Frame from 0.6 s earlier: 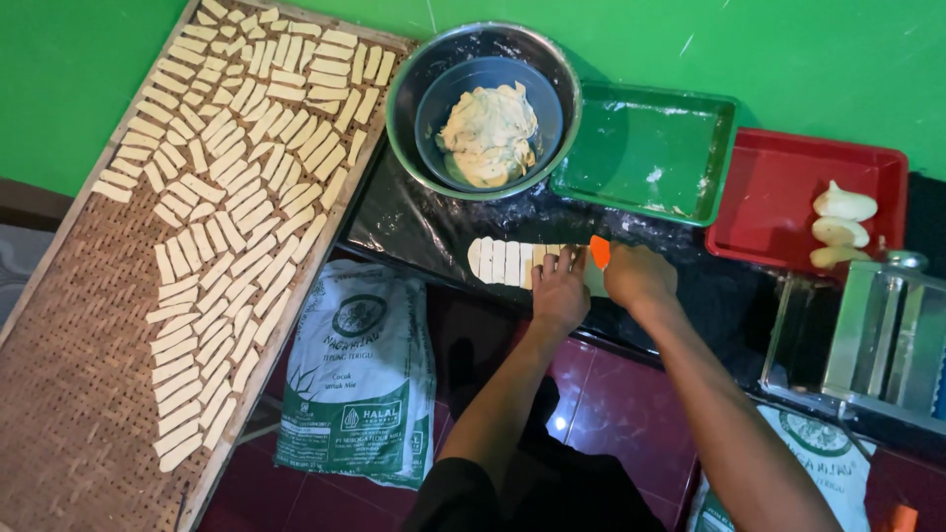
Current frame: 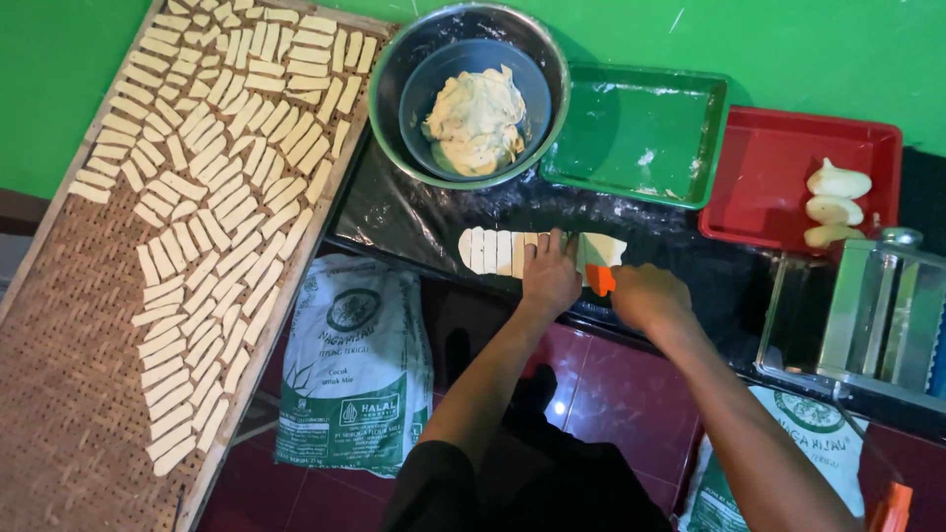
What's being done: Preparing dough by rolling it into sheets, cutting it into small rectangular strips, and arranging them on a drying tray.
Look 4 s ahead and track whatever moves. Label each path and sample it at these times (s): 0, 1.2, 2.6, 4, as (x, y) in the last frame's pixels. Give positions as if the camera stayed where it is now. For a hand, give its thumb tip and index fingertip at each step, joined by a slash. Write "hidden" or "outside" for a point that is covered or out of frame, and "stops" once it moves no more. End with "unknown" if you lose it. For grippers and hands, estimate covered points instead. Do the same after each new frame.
orange plastic spatula: (600, 278) (613, 240) (613, 285) (606, 240)
left hand: (573, 273)/(574, 238) (583, 273)/(587, 239) (587, 270)/(593, 241) (600, 273)/(600, 244)
right hand: (627, 280)/(622, 292) (629, 253)/(620, 238) (647, 292)/(631, 302) (623, 246)/(621, 249)

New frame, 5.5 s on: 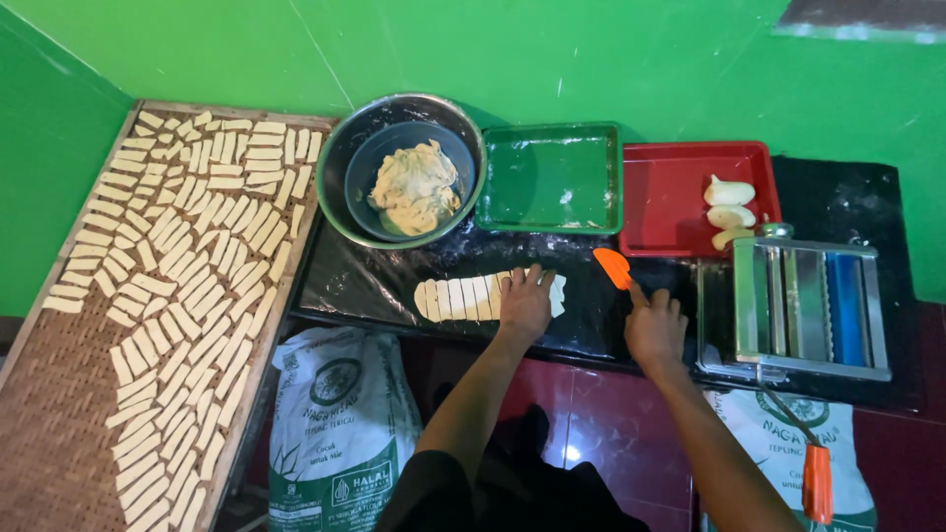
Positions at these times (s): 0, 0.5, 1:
orange plastic spatula: (621, 276) (629, 296) (629, 296)
left hand: (543, 299)/(552, 274) (516, 313)/(509, 283) (509, 359)/(505, 333)
right hand: (633, 317)/(635, 286) (560, 296)/(561, 281) (578, 286)/(579, 284)

